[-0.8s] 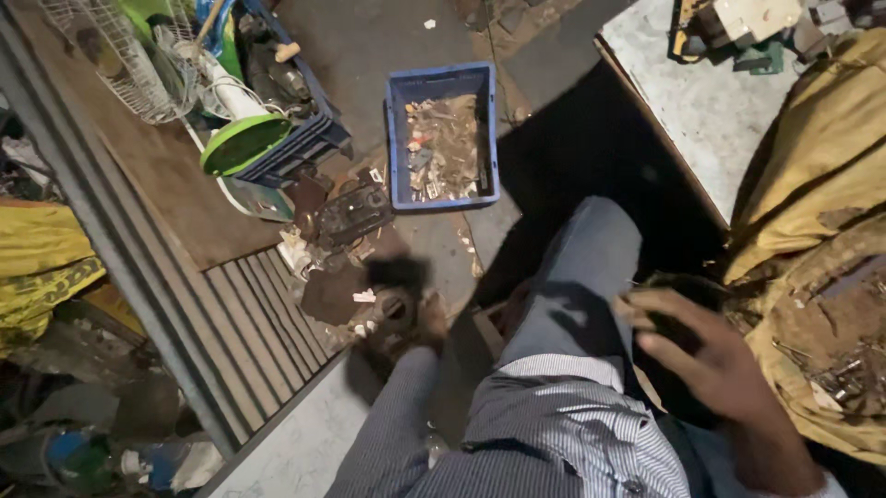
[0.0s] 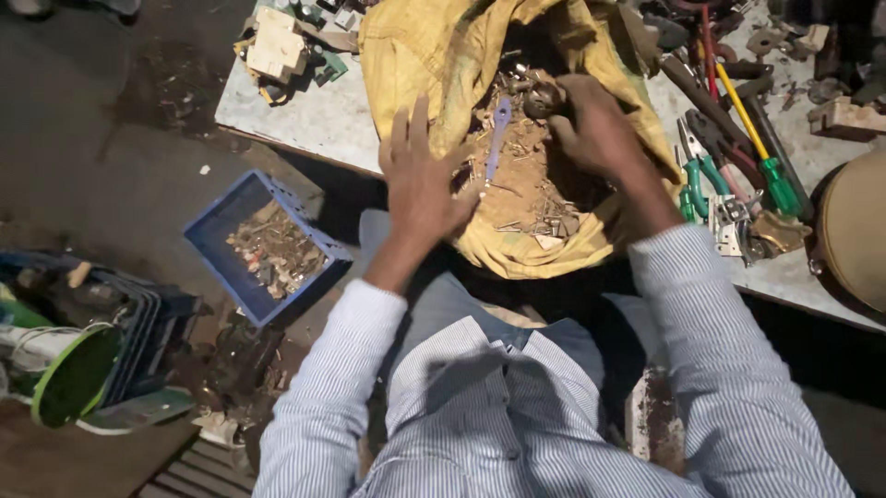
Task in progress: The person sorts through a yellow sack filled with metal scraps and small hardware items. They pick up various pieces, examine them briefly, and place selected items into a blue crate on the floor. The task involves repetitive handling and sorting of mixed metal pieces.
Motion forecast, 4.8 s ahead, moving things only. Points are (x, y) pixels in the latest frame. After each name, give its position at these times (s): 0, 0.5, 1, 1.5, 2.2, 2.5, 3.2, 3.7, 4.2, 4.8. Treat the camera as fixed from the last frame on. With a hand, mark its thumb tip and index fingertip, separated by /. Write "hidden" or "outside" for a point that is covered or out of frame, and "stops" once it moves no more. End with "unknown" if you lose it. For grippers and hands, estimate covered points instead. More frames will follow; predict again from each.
yellow sack of metal scraps: (519, 138) (503, 135) (515, 134) (520, 131) (522, 125) (523, 111) (542, 120) (541, 125) (551, 134) (539, 144)
bent metal strip with coiled end: (543, 97) (562, 127) (580, 155) (580, 155) (580, 155) (580, 155) (580, 155) (580, 155) (587, 161) (596, 168)
left hand: (471, 187)/(465, 148) (386, 142)/(381, 69) (386, 143)/(375, 78) (386, 144)/(375, 77) (445, 98)/(406, 21) (419, 18)/(409, 1) (505, 77)/(507, 50) (442, 19)/outside (524, 124)/(535, 84) (498, 189)/(502, 156)
right hand: (553, 121)/(561, 80) (549, 157)/(536, 107) (472, 152)/(433, 108) (526, 156)/(501, 141) (501, 95)/(497, 53) (513, 53)/(505, 7) (597, 42)/(612, 3) (620, 49)/(625, 19) (606, 155)/(615, 129) (603, 170)/(609, 144)

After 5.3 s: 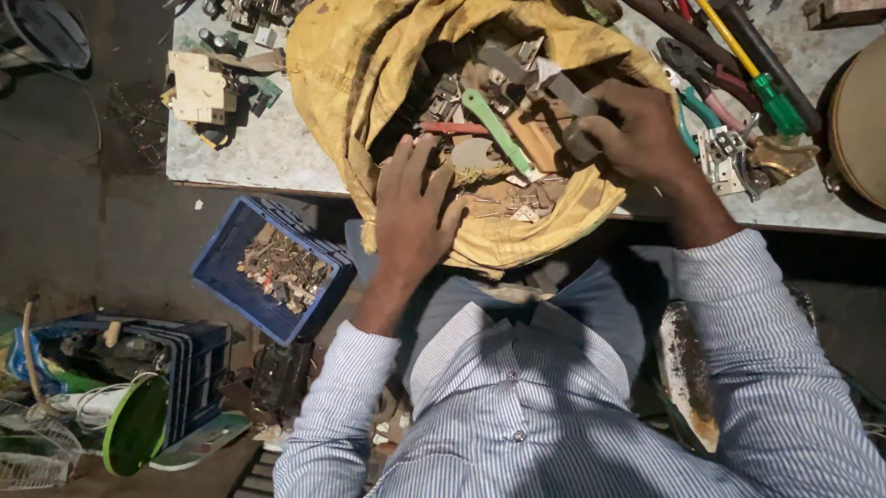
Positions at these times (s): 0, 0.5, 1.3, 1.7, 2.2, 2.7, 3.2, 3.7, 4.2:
bent metal strip with coiled end: (570, 111) (517, 126) (511, 157) (514, 155) (521, 160) (525, 161) (503, 155) (505, 168) (477, 130)
small white and blue label: (548, 69) (514, 75) (524, 145) (541, 133) (542, 147) (545, 142) (519, 137) (514, 142) (544, 142)
left hand: (461, 204)/(448, 163) (491, 166)/(487, 128) (465, 163)/(496, 154) (458, 173)/(494, 164) (456, 175)/(494, 181) (463, 179)/(492, 182) (477, 206)/(480, 181) (476, 215)/(480, 199) (453, 209)/(455, 178)
right hand: (583, 121)/(586, 111) (533, 150)/(534, 130) (564, 167)/(577, 132) (570, 103)/(567, 98) (605, 103)/(582, 111) (605, 101)/(585, 109) (572, 135)/(544, 125) (537, 161)/(525, 153) (556, 154)/(553, 130)

